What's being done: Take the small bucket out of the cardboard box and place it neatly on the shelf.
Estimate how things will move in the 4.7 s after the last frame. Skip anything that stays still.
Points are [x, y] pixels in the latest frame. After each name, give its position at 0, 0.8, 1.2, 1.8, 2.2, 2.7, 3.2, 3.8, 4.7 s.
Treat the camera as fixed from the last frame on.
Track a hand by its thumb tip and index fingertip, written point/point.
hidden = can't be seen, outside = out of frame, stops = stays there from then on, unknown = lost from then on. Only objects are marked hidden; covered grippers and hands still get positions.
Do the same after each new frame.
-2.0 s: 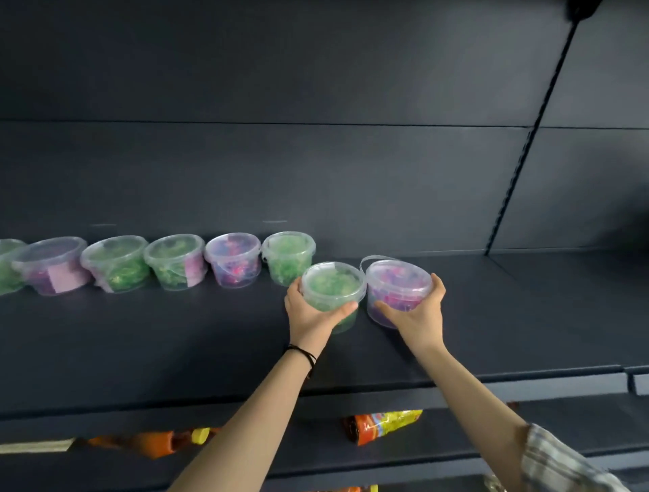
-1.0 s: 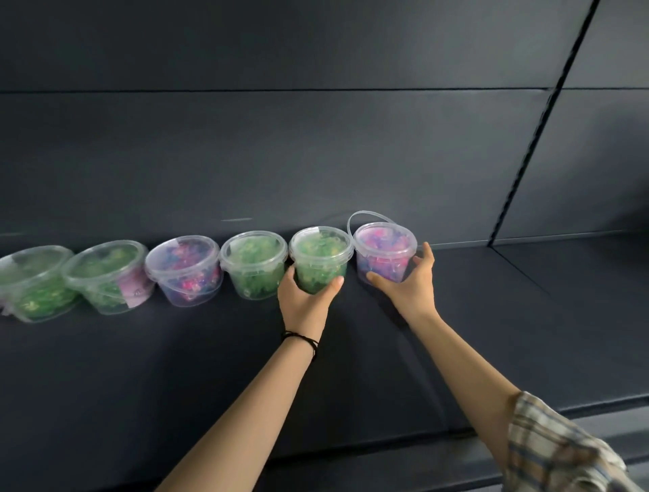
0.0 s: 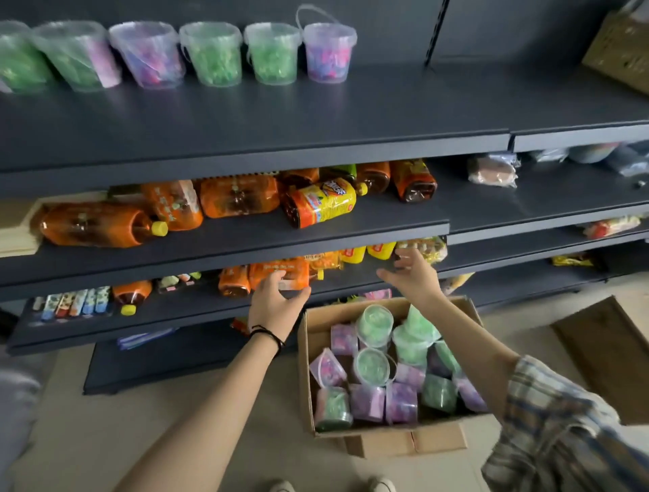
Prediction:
small clear bucket of pink and purple pods: [367, 402] [367, 402] [369, 396] [376, 403] [381, 408] [387, 389] [376, 294] outside outside
small clear bucket of pink and purple pods: [402, 403] [402, 403] [398, 401] [409, 396] [430, 379] [424, 372] [420, 269] [175, 151] outside
left hand: [308, 285]/[287, 272] [385, 394]/[351, 395] [390, 393]/[349, 394] [383, 396]/[353, 399] [388, 392]/[355, 404] [395, 373]/[376, 381] [388, 288]/[357, 280] [12, 179]/outside outside
right hand: [375, 271]/[394, 254] [394, 408]/[401, 379] [394, 409]/[394, 375] [412, 412]/[406, 375] [434, 403]/[435, 364] [416, 386]/[433, 357] [406, 279]/[429, 252] [163, 175]/[231, 111] outside

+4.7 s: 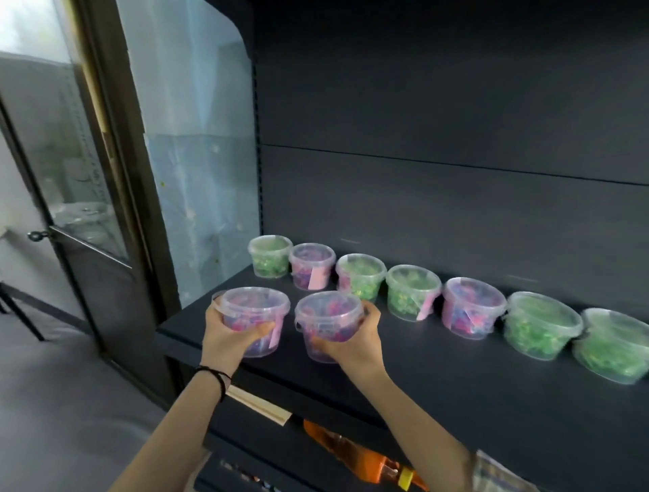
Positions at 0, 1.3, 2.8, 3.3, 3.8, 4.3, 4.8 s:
small clear bucket of pink and purple pods: [253, 320] [246, 277] stops
small clear bucket of pink and purple pods: [330, 324] [295, 290] stops
left hand: [275, 329]/[234, 301] [273, 332]/[260, 320] outside outside outside outside outside
right hand: [307, 341]/[357, 298] [338, 350]/[372, 331] outside outside outside outside outside

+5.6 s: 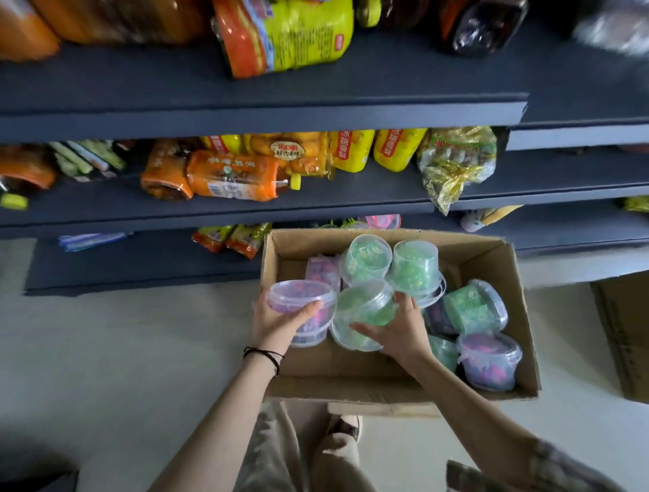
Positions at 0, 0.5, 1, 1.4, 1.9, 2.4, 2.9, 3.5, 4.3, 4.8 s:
small clear bucket of pink and purple pods: [301, 310] outside hidden hidden hidden outside outside stops
small clear bucket of green pods: [364, 314] outside hidden hidden outside outside outside stops
right hand: [350, 325]/[388, 292] outside unknown

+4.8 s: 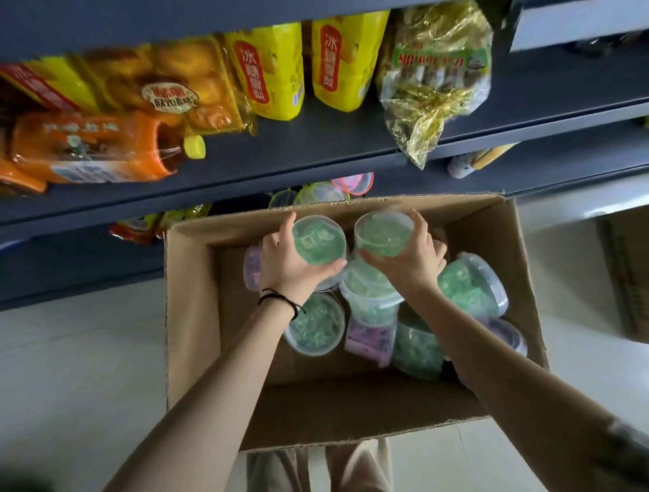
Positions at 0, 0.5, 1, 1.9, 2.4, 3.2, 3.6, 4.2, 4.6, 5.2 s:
small clear bucket of green pods with pink label: [317, 246] [306, 265] [312, 282] hidden hidden hidden hidden hidden hidden hidden
small clear bucket of green pods: [384, 236] [394, 242] [376, 255] hidden hidden hidden hidden hidden hidden hidden
left hand: [345, 258]/[292, 213] [317, 281]/[269, 269] [341, 275]/[279, 272] unknown
right hand: [358, 248]/[408, 210] [381, 244]/[425, 221] [368, 287]/[395, 221] unknown

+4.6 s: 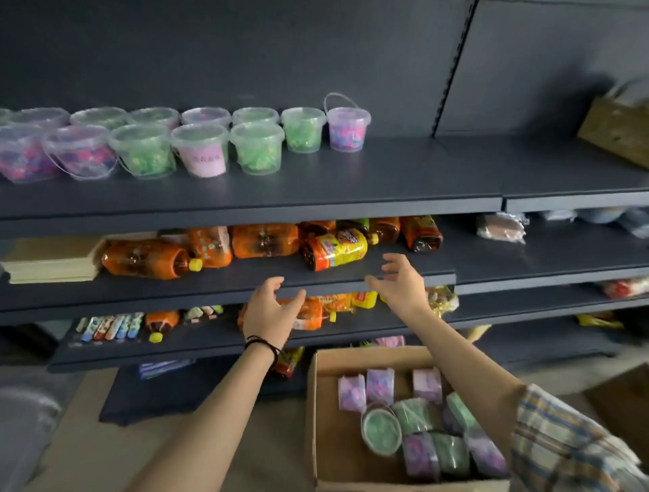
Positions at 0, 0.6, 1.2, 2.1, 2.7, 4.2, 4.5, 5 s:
small clear bucket of pink and purple pods: [352, 393] [352, 393] [356, 390] [348, 403] [350, 379] [307, 153] [313, 143] [314, 151]
small clear bucket of pink and purple pods: [380, 385] [380, 385] [380, 387] [376, 385] [382, 383] [362, 156] [364, 144] [362, 151]
left hand: [302, 289]/[284, 277] [370, 399]/[345, 381] [369, 406]/[352, 379] [361, 394]/[333, 397] [366, 377]/[350, 371] [332, 155]/[298, 143] [337, 150]/[302, 136] [332, 163]/[299, 157]
right hand: [366, 276]/[383, 256] [400, 395]/[411, 378] [379, 394]/[391, 374] [384, 388]/[369, 366] [370, 379]/[394, 369] [346, 160]/[386, 138] [348, 146]/[384, 128] [381, 156]/[405, 140]

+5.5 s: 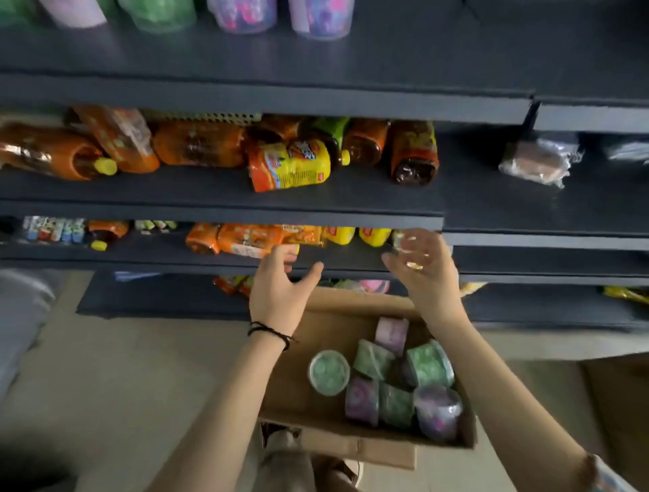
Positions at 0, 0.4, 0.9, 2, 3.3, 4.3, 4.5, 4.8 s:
small clear bucket of green pods: [329, 372] [329, 372] [328, 364] [306, 332] outside outside outside outside
small clear bucket of green pods: [373, 360] [373, 360] [374, 361] [348, 328] outside outside outside outside
left hand: [320, 264]/[299, 249] [338, 371]/[309, 356] [351, 377]/[315, 352] [320, 324]/[301, 318] unknown
right hand: [383, 256]/[404, 234] [366, 370]/[385, 362] [359, 355]/[399, 357] [333, 331]/[366, 313] outside outside outside outside

